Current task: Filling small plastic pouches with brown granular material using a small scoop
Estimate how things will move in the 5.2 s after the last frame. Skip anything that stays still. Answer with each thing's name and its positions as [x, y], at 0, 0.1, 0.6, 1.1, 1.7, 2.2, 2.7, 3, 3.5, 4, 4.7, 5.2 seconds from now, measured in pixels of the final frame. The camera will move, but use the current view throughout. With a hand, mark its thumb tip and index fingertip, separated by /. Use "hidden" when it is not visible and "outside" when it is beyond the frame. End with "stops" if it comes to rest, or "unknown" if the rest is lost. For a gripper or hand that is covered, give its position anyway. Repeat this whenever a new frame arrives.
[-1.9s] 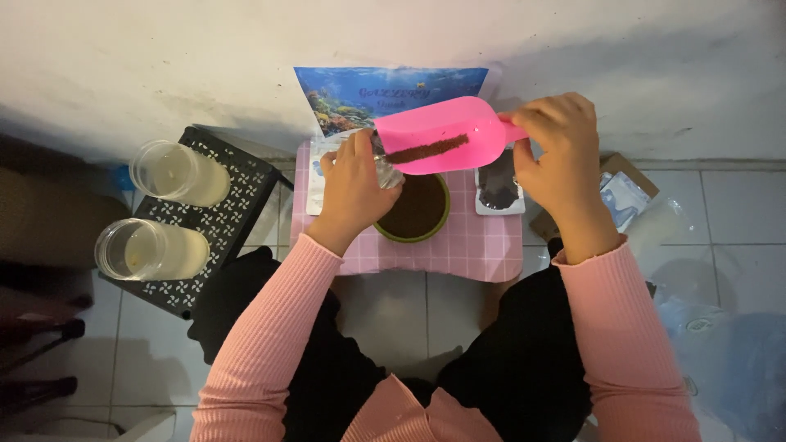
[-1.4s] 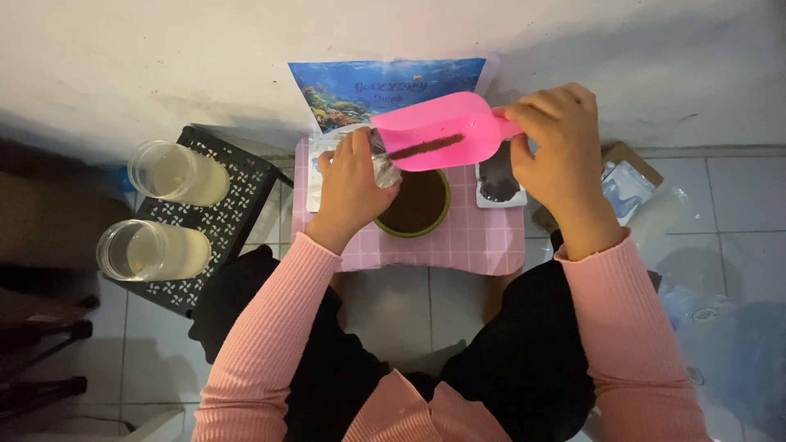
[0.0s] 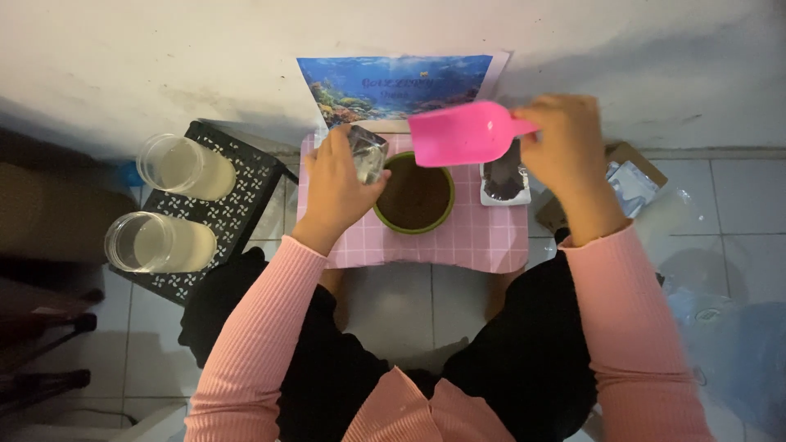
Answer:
pink plastic scoop: [469, 133] [463, 150] [426, 181] stops
clear and silver zip pouch: [366, 153] [359, 154] [334, 142] [396, 118] [434, 102] [398, 85] [407, 77] [399, 73] [403, 82] [404, 80] [392, 81] [350, 131]
left hand: [386, 178]/[350, 129] [382, 178]/[343, 128] [375, 146]/[319, 122] [360, 116]/[364, 105] [395, 153]/[405, 130] [380, 152]/[383, 120] [374, 143]/[386, 113] [373, 144]/[371, 114] [397, 148]/[376, 115] [366, 131]/[368, 103] [356, 132]/[367, 112] [406, 137]/[295, 88]
right hand: [531, 134]/[510, 122] [516, 144]/[493, 139] [404, 181]/[382, 140] [426, 124]/[422, 148] [463, 98]/[451, 112] [431, 134]/[437, 135] [443, 133]/[446, 102] [424, 146]/[440, 92] [418, 149]/[419, 136] [430, 139]/[420, 129] [426, 135]/[425, 124] [396, 178]/[398, 175]

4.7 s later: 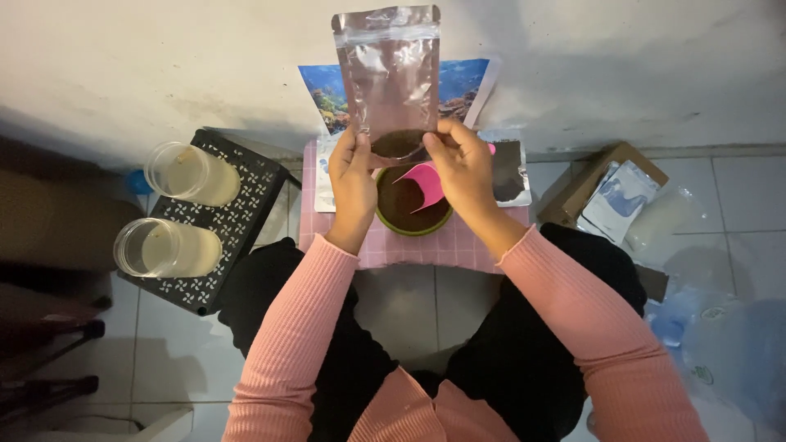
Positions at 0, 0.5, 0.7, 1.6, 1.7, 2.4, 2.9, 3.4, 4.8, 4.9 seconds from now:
pink plastic scoop: [431, 180] [431, 180] [431, 180] [423, 187] [427, 186] [446, 190] [449, 189] [449, 189] [465, 120] [460, 121]
clear and silver zip pouch: [392, 86] [351, 135] [342, 136] [325, 169] [327, 168] [330, 169] [334, 169] [335, 170] [376, 161] [378, 160]
left hand: [358, 136]/[368, 117] [406, 140]/[298, 94] [388, 136]/[306, 94] [349, 183]/[309, 136] [349, 184]/[312, 138] [348, 187]/[313, 141] [354, 184]/[319, 142] [354, 187]/[322, 144] [392, 181]/[369, 143] [395, 167]/[373, 142]
right hand: [425, 138]/[424, 128] [397, 181]/[398, 177] [390, 193]/[390, 182] [459, 188]/[461, 178] [469, 185]/[470, 177] [488, 203]/[490, 190] [490, 211]/[492, 199] [488, 209]/[489, 197] [508, 119]/[526, 127] [505, 121]/[522, 128]

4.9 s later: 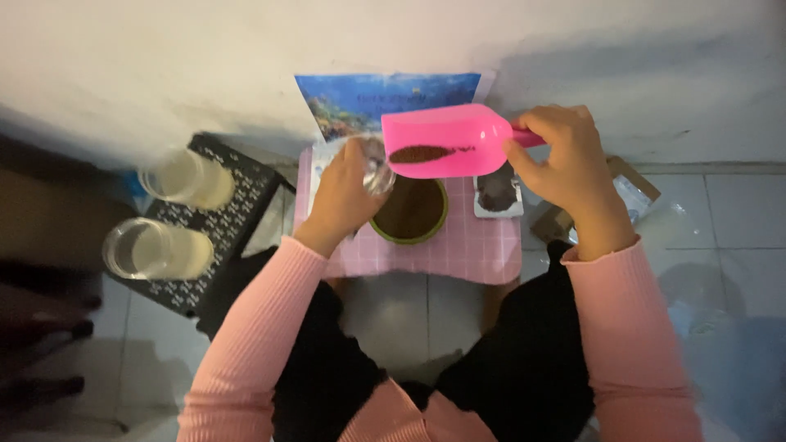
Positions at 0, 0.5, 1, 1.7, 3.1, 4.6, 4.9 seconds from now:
pink plastic scoop: [457, 140] [457, 141] [457, 148] [459, 149] [459, 191] [448, 190] [448, 187]
clear and silver zip pouch: [375, 169] [386, 164] [388, 166] [391, 169] [353, 174] [345, 178] [346, 180]
left hand: [392, 177]/[370, 151] [392, 187]/[377, 138] [393, 185]/[379, 138] [394, 192]/[379, 144] [365, 199]/[339, 150] [354, 201]/[331, 156] [354, 205]/[332, 160]
right hand: [503, 138]/[520, 146] [501, 149]/[513, 144] [500, 154]/[512, 147] [503, 158]/[513, 148] [493, 198]/[498, 195] [484, 200]/[483, 196] [482, 197]/[481, 195]

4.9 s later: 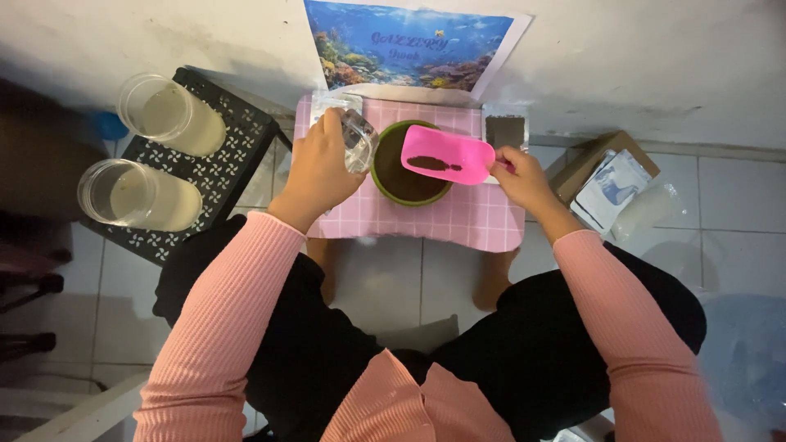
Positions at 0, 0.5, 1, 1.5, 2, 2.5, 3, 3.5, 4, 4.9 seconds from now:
pink plastic scoop: [456, 156] [467, 143] [487, 100] [488, 104] [487, 101] [483, 103] [483, 106] [492, 119] [424, 152] [429, 167]
clear and silver zip pouch: [356, 140] [365, 149] [392, 141] [411, 134] [411, 132] [409, 133] [410, 135] [388, 128] [365, 123] [350, 116]
left hand: [363, 169]/[342, 116] [368, 167]/[353, 130] [400, 164]/[384, 120] [425, 155]/[403, 121] [423, 153]/[402, 119] [420, 151]/[400, 108] [419, 156]/[399, 107] [403, 159]/[373, 101] [385, 152]/[350, 103] [375, 143]/[333, 101]
right hand: [491, 168]/[489, 165] [513, 154]/[509, 151] [543, 89]/[546, 98] [543, 98]/[550, 95] [539, 99]/[549, 94] [533, 100]/[544, 94] [535, 107]/[545, 101] [535, 121]/[547, 117] [448, 148]/[442, 149] [213, 349]/[205, 350]

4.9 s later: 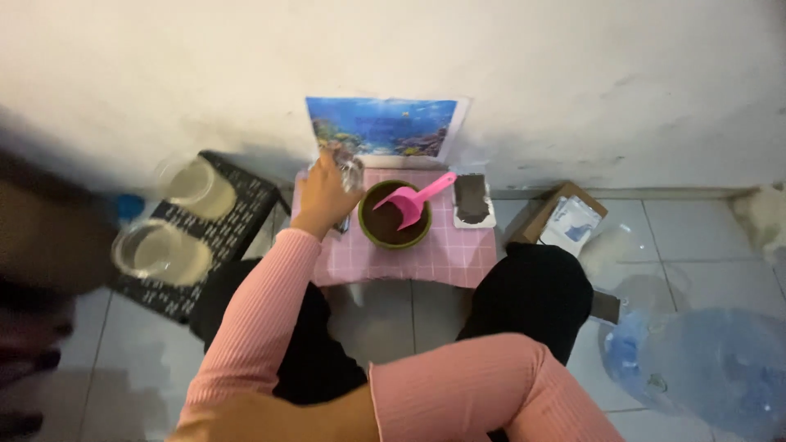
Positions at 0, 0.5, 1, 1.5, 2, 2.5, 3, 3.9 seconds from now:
clear and silver zip pouch: [346, 172] [340, 173] [351, 174] [354, 161] [401, 148] [398, 136] [396, 140] [385, 147]
left hand: [367, 191]/[333, 162] [356, 193]/[327, 168] [363, 195]/[338, 163] [391, 159]/[340, 144] [372, 176]/[381, 180] [362, 159]/[379, 159] [386, 181]/[377, 174] [358, 150]/[369, 150]
right hand: [215, 404]/[207, 405] outside unknown

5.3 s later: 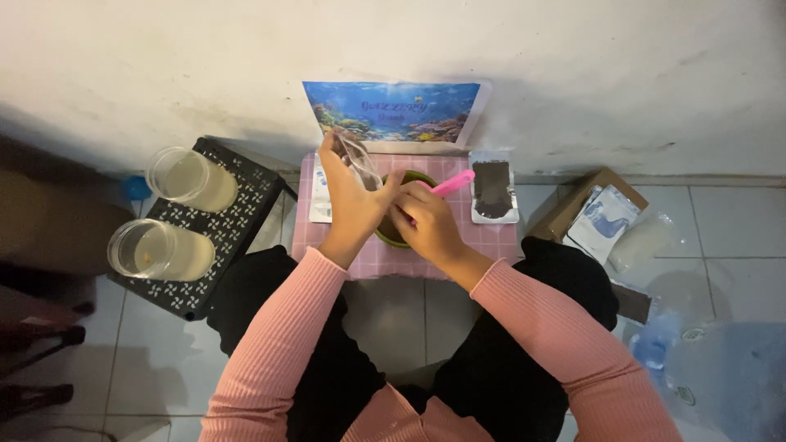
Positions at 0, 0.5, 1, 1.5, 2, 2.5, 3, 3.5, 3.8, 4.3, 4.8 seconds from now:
pink plastic scoop: [440, 190] [415, 197] [432, 195] [448, 202] [453, 204] [450, 202] [448, 207] [451, 157] [452, 144] [462, 157] [458, 159]
clear and silver zip pouch: [359, 163] [327, 169] [325, 182] [326, 187] [334, 190] [339, 191] [342, 193] [351, 186] [375, 183] [394, 185] [394, 186]
left hand: [403, 171]/[334, 130] [359, 175]/[310, 150] [354, 195]/[302, 149] [349, 203]/[304, 155] [356, 202]/[316, 161] [363, 202]/[322, 162] [363, 205]/[325, 165] [363, 209]/[336, 160] [385, 209]/[360, 159] [402, 204]/[384, 154] [402, 205]/[384, 154]
right hand: [387, 203]/[389, 205] [422, 197]/[428, 188] [449, 196]/[460, 192] [476, 210]/[483, 206] [484, 216]/[488, 213] [482, 216]/[483, 214] [480, 215]/[481, 212] [490, 170]/[494, 169] [493, 143]/[503, 150] [502, 157]/[512, 152] [499, 161]/[510, 151]

